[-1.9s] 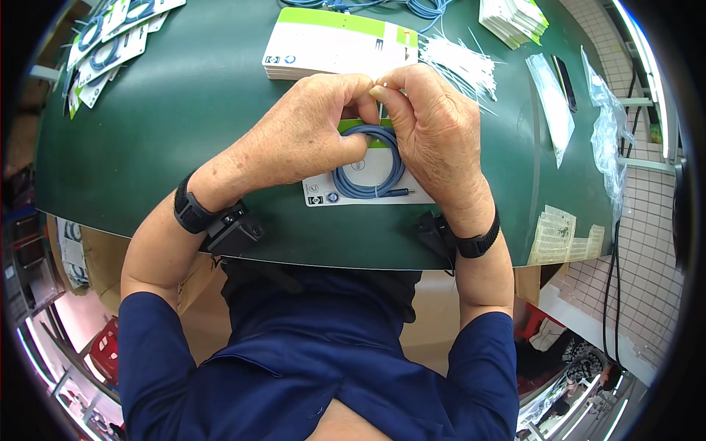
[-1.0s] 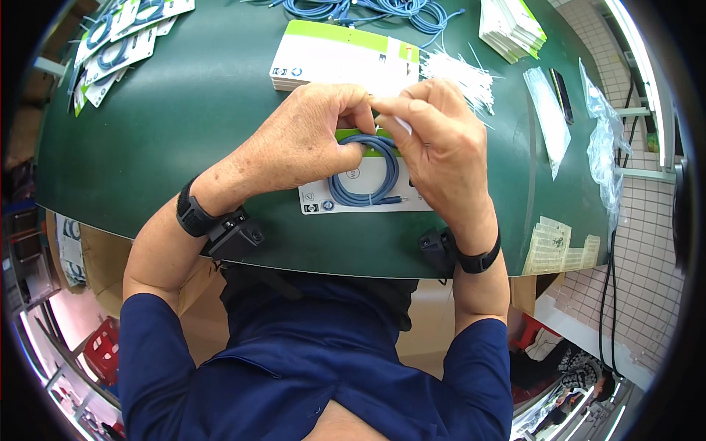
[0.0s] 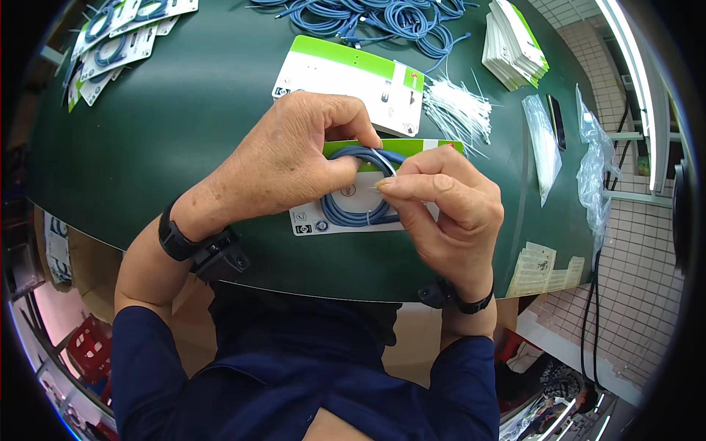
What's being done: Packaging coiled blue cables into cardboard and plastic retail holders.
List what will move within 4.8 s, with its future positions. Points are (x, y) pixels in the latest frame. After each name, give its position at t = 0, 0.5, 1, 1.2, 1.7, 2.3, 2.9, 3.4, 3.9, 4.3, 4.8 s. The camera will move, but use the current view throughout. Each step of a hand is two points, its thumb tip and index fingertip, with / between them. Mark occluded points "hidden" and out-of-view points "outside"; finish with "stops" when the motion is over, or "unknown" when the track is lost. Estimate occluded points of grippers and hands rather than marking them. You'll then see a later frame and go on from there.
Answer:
green and white card with coiled blue cable: (375, 187) (372, 187) (371, 187) (371, 187) (371, 189) (371, 190) (368, 189) (366, 189) (368, 189) (378, 187) (396, 191)
white zip tie: (389, 169) (383, 168) (386, 164) (387, 164) (387, 164) (386, 162) (385, 162) (384, 164) (373, 159) (367, 164) (372, 160)
right hand: (387, 199)/(385, 186) (388, 188)/(387, 195) (387, 182)/(391, 187) (385, 180)/(394, 183) (387, 180)/(392, 179) (388, 179)/(384, 179) (386, 176)/(385, 180) (382, 181)/(380, 184) (379, 181)/(362, 170) (424, 170)/(438, 148) (407, 187)/(384, 151)

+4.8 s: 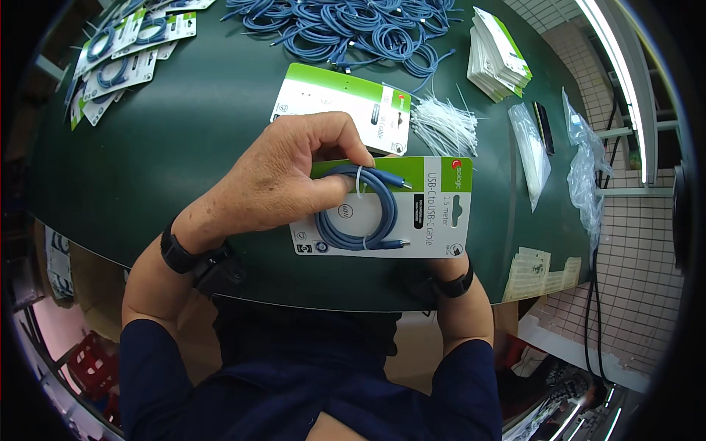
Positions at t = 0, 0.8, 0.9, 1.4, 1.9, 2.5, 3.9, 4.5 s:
green and white card with coiled blue cable: (382, 207) (383, 233) (380, 236) (370, 228) (374, 221) (380, 137) (389, 131) (370, 189)
white zip tie: (359, 181) (363, 211) (370, 200) (365, 190) (370, 180) (339, 132) (355, 108) hidden
left hand: (340, 184)/(360, 170) (343, 213)/(381, 202) (340, 213)/(382, 208) (348, 235)/(372, 213) (346, 202)/(367, 196) (344, 132)/(346, 116) (341, 137)/(346, 129) (367, 187)/(373, 123)
right hand: (393, 203)/(371, 170) (382, 184)/(387, 180) (386, 183)/(387, 181) (380, 181)/(381, 181) (384, 169)/(374, 172) (385, 160)/(373, 149) (387, 161)/(387, 144) (379, 192)/(385, 153)

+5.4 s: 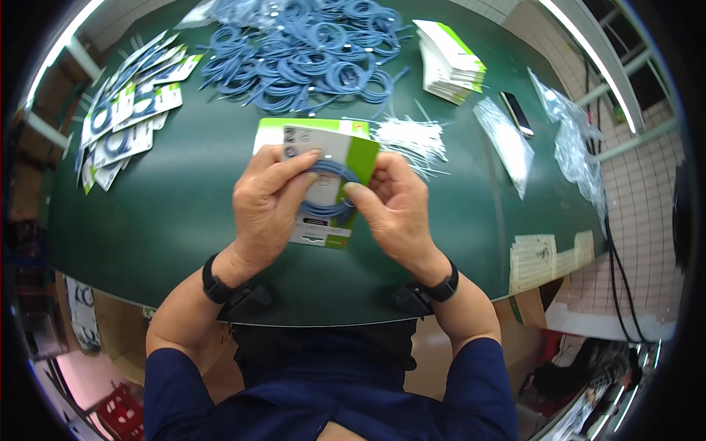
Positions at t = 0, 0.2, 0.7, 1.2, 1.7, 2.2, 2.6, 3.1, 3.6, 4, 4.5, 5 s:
green and white card with coiled blue cable: (327, 185) (328, 182) (289, 183) (267, 154) (255, 106) (264, 108) (268, 115) (341, 158) (327, 167) (326, 166) (320, 159) (336, 180)
white zip tie: hidden hidden hidden hidden hidden hidden hidden hidden hidden hidden (347, 139) (354, 155)
white zip tie: hidden hidden hidden hidden hidden hidden hidden (424, 150) (401, 180) (430, 161) (399, 224) (394, 219)
left hand: (307, 178)/(312, 145) (298, 178)/(275, 119) (245, 152)/(250, 145) (228, 136)/(239, 126) (217, 114)/(233, 103) (233, 108)/(243, 101) (249, 116)/(260, 106) (338, 188)/(331, 169) (332, 200)/(325, 184) (336, 201)/(320, 186) (339, 206)/(314, 189) unknown
right hand: (351, 186)/(359, 161) (348, 187)/(355, 161) (324, 184)/(330, 159) (377, 140)/(376, 136) (373, 137)/(371, 134) (366, 140)/(366, 138) (370, 136)/(370, 134) (411, 153)/(413, 144) (391, 175)/(384, 167) (412, 162)/(400, 154) (359, 225)/(366, 207) (362, 212)/(360, 203)

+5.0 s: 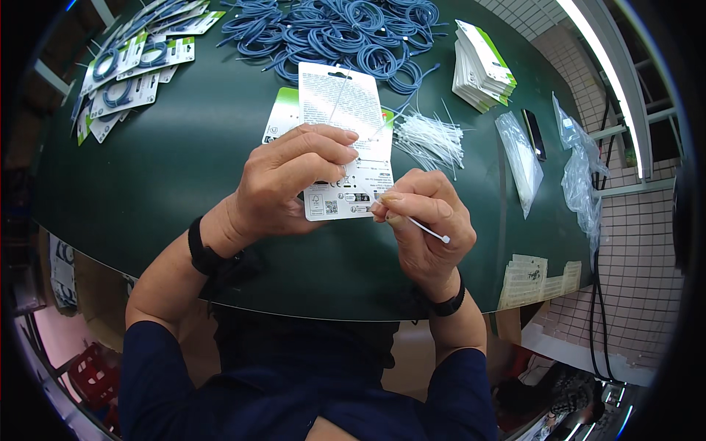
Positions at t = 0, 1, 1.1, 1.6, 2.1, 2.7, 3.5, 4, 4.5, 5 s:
green and white card with coiled blue cable: (361, 169) (393, 232) (384, 217) (348, 203) (282, 166) (284, 138) (350, 189) stops
white zip tie: (385, 146) (397, 190) hidden hidden hidden hidden hidden hidden hidden hidden
white zip tie: (417, 223) (431, 196) (413, 181) hidden hidden hidden (361, 229) (367, 217) (360, 216) (361, 212)
right hand: (383, 209)/(384, 200) (403, 222)/(394, 207) (407, 198)/(397, 179) (359, 198)/(350, 187) (334, 161)/(355, 167) (299, 155)/(319, 155) (353, 229)/(366, 222) (343, 223)/(369, 221) (337, 225)/(361, 221) (340, 220)/(365, 216)

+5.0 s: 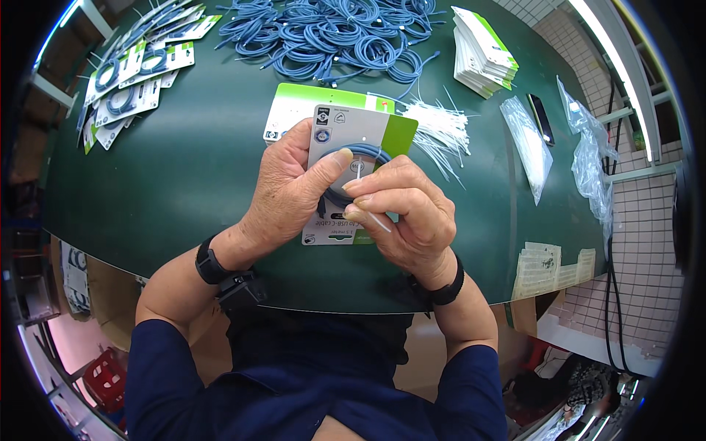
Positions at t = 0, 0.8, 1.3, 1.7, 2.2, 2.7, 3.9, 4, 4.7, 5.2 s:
green and white card with coiled blue cable: (355, 176) (359, 187) (360, 187) (359, 184) (358, 183) (359, 183) (359, 188) (356, 189) (295, 161) (285, 147)
white zip tie: (362, 200) (386, 166) (377, 183) (376, 181) (373, 182) (370, 179) (375, 181) (370, 174) hidden hidden
left hand: (344, 153)/(354, 129) (357, 163)/(365, 140) (358, 167)/(366, 145) (357, 166)/(364, 144) (355, 166)/(364, 144) (354, 166)/(362, 143) (351, 171)/(358, 147) (347, 172)/(355, 144) (293, 122)/(303, 105) (278, 110)/(289, 93)
right hand: (342, 209)/(366, 204) (393, 153)/(397, 141) (384, 188)/(380, 179) (385, 183)/(385, 180) (380, 181)/(380, 176) (376, 183)/(374, 180) (378, 170)/(376, 165) (380, 168)/(378, 161) (327, 156)/(336, 151) (366, 127)/(359, 121)

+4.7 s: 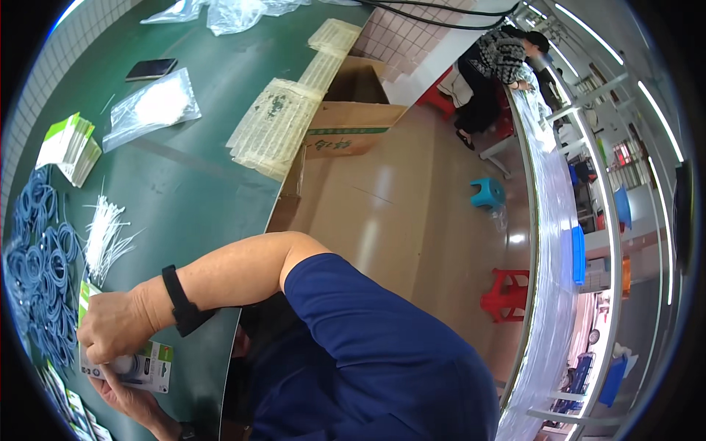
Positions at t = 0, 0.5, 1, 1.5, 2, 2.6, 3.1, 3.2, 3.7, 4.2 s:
green and white card with coiled blue cable: (126, 364) (122, 359) (125, 361) (128, 359) (129, 363) (132, 376) (125, 351) (124, 350) (119, 344) (113, 330)
white zip tie: hidden hidden hidden hidden hidden hidden (102, 344) (103, 343) (97, 336) (87, 318)
left hand: (99, 363)/(91, 347) (96, 362)/(87, 347) (103, 370)/(93, 351) (102, 365)/(91, 349) (108, 371)/(94, 350) (103, 368)/(94, 355) (103, 352)/(88, 341) (103, 353)/(87, 343) (100, 352)/(85, 338) (117, 343)/(105, 325)
right hand: (112, 356)/(110, 347) (88, 337)/(87, 335) (90, 348)/(93, 346) (94, 350)/(93, 344) (90, 331)/(86, 327) (80, 340)/(82, 339) (105, 331)/(100, 322) (113, 339)/(106, 330) (108, 336)/(105, 325) (92, 318)/(97, 312)

